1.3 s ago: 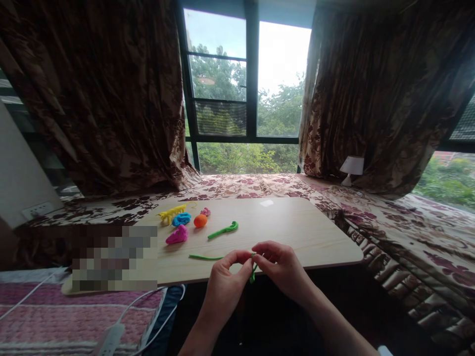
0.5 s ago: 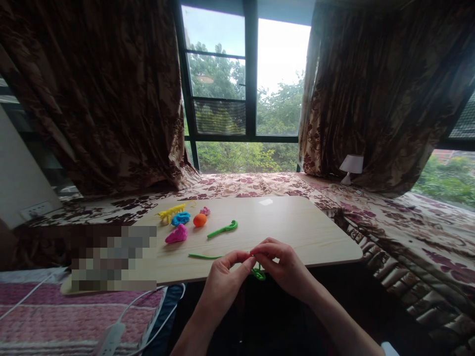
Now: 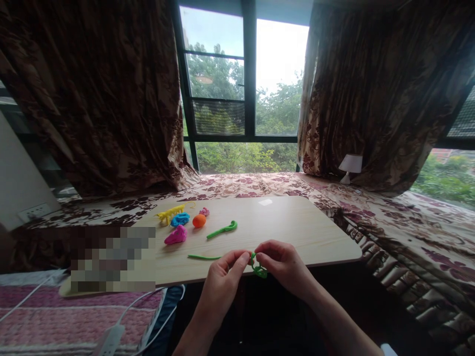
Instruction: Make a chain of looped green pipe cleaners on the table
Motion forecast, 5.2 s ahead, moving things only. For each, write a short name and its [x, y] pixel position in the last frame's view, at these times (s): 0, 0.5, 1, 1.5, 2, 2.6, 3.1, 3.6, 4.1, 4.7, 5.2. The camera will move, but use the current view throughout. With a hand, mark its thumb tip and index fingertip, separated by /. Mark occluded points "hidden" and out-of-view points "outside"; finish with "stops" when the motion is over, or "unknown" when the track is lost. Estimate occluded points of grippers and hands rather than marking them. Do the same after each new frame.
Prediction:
looped green pipe cleaner chain: [258, 267] [258, 268] [259, 268] [254, 264] [258, 263] [266, 233] [274, 236] [266, 231] [265, 227] [270, 232] [270, 232]
long straight green pipe cleaner: [215, 258] [215, 258] [215, 258] [215, 258] [215, 258] [215, 258] [215, 258] [215, 258] [215, 258] [222, 253] [245, 249]
left hand: [250, 255]/[255, 254] [253, 261]/[253, 257] [252, 260]/[252, 253] [246, 254]/[247, 259] [249, 254]/[254, 252] [237, 252]/[240, 246] [237, 254]/[239, 251] [246, 238]/[248, 236] [231, 239]/[232, 236] [208, 257]/[215, 252] [236, 256]/[241, 242]
right hand: [258, 256]/[255, 258] [258, 256]/[255, 257] [259, 255]/[254, 256] [262, 258]/[257, 242] [262, 254]/[257, 258] [270, 234]/[267, 234] [273, 226]/[272, 223] [267, 225]/[267, 228] [266, 221]/[267, 224] [251, 249]/[248, 253] [270, 252]/[263, 244]

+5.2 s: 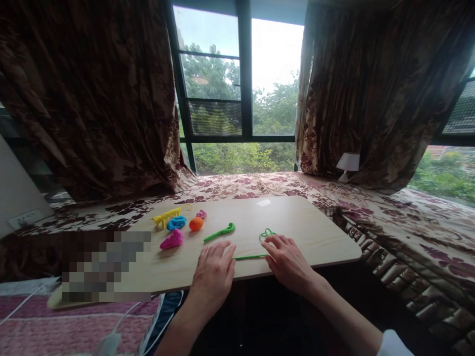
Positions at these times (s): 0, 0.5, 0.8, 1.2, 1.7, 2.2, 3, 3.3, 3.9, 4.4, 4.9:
long straight green pipe cleaner: [240, 258] [237, 262] [237, 260] [236, 261] [235, 265] [232, 260] [234, 266] [235, 263] [236, 262] [237, 262] [240, 260]
left hand: [233, 262]/[239, 247] [250, 286]/[251, 256] [246, 290]/[251, 257] [245, 292]/[250, 259] [245, 292]/[250, 259] [245, 285]/[249, 256] [244, 291]/[251, 259] [242, 286]/[250, 257] [254, 284]/[261, 255] stops
right hand: [268, 257]/[261, 248] [259, 290]/[256, 254] [264, 287]/[257, 255] [266, 287]/[258, 257] [261, 290]/[252, 261] [263, 280]/[255, 253] [260, 283]/[250, 259] [258, 276]/[251, 254] [278, 279]/[265, 254] [276, 281]/[266, 256] [280, 279]/[269, 252]

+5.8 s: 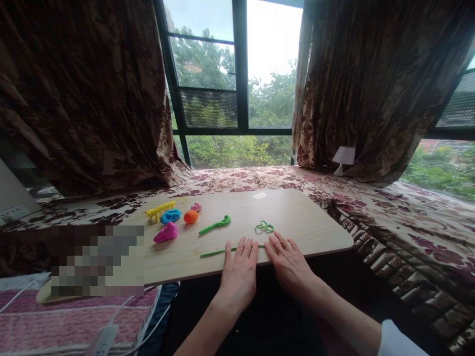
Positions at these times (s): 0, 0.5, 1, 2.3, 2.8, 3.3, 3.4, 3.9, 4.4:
left hand: [252, 274]/[260, 247] [231, 280]/[240, 251] [233, 282]/[239, 252] [225, 279]/[234, 251] [230, 276]/[236, 247] [234, 278]/[244, 250] [233, 279]/[244, 250] [233, 277]/[243, 246] [240, 275]/[252, 247]
right hand: [277, 267]/[266, 246] [267, 279]/[253, 251] [265, 278]/[253, 252] [245, 273]/[237, 251] [273, 270]/[258, 241] [258, 271]/[249, 248] [257, 273]/[248, 249] [275, 267]/[260, 239] [272, 264]/[258, 247]

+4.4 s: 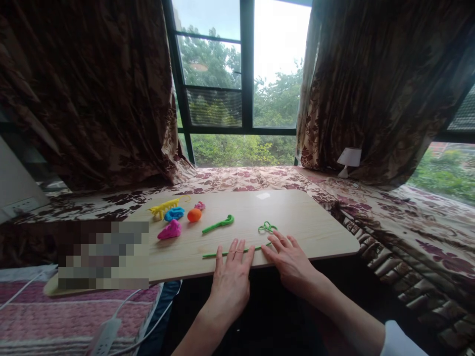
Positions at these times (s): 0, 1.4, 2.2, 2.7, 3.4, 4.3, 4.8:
long straight green pipe cleaner: [244, 251] [246, 251] [229, 253] [229, 260] [228, 255] [227, 257] [224, 253]
left hand: [243, 273]/[255, 245] [216, 253]/[223, 250] [202, 279]/[216, 255] [201, 286]/[215, 259] [204, 279]/[212, 257] [204, 282]/[212, 259] [198, 279]/[208, 255]
right hand: [275, 263]/[261, 245] [283, 246]/[277, 248] [233, 268]/[223, 256] [231, 272]/[220, 258] [222, 274]/[215, 259] [223, 274]/[216, 260] [224, 266]/[217, 256]

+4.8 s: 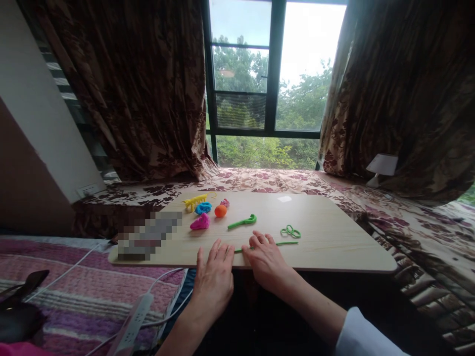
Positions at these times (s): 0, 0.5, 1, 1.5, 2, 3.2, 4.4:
left hand: [227, 268]/[236, 248] [223, 271]/[234, 250] [226, 270]/[234, 250] [233, 269]/[243, 245] [239, 266]/[246, 246] [238, 267]/[248, 244] [225, 258]/[234, 251]
right hand: [251, 260]/[244, 250] [248, 264]/[240, 252] [245, 263]/[238, 252] [261, 255]/[249, 249] [257, 258]/[249, 248] [265, 255]/[254, 246] [273, 262]/[260, 252]

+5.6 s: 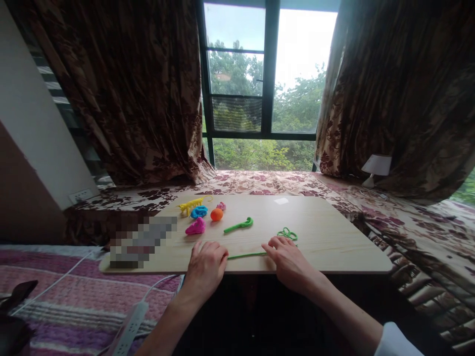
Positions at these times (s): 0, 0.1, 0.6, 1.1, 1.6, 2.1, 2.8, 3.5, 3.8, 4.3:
long straight green pipe cleaner: [249, 255] [248, 255] [263, 250] [262, 257] [260, 257] [254, 248] [256, 258] [257, 261] [258, 256] [259, 256]
left hand: [224, 255]/[227, 260] [223, 253]/[227, 256] [263, 264]/[264, 249] [267, 274]/[265, 254] [238, 261]/[243, 254] [223, 250]/[225, 252] [270, 276]/[272, 252] [252, 285]/[268, 256] [254, 280]/[268, 252] [254, 275]/[266, 251]
right hand: [280, 260]/[263, 250] [283, 258]/[266, 248] [275, 259]/[266, 252] [275, 267]/[268, 254] [295, 247]/[288, 248] [293, 248]/[293, 253] [289, 267]/[276, 257] [292, 272]/[278, 259] [290, 264]/[275, 252] [284, 263]/[275, 251]

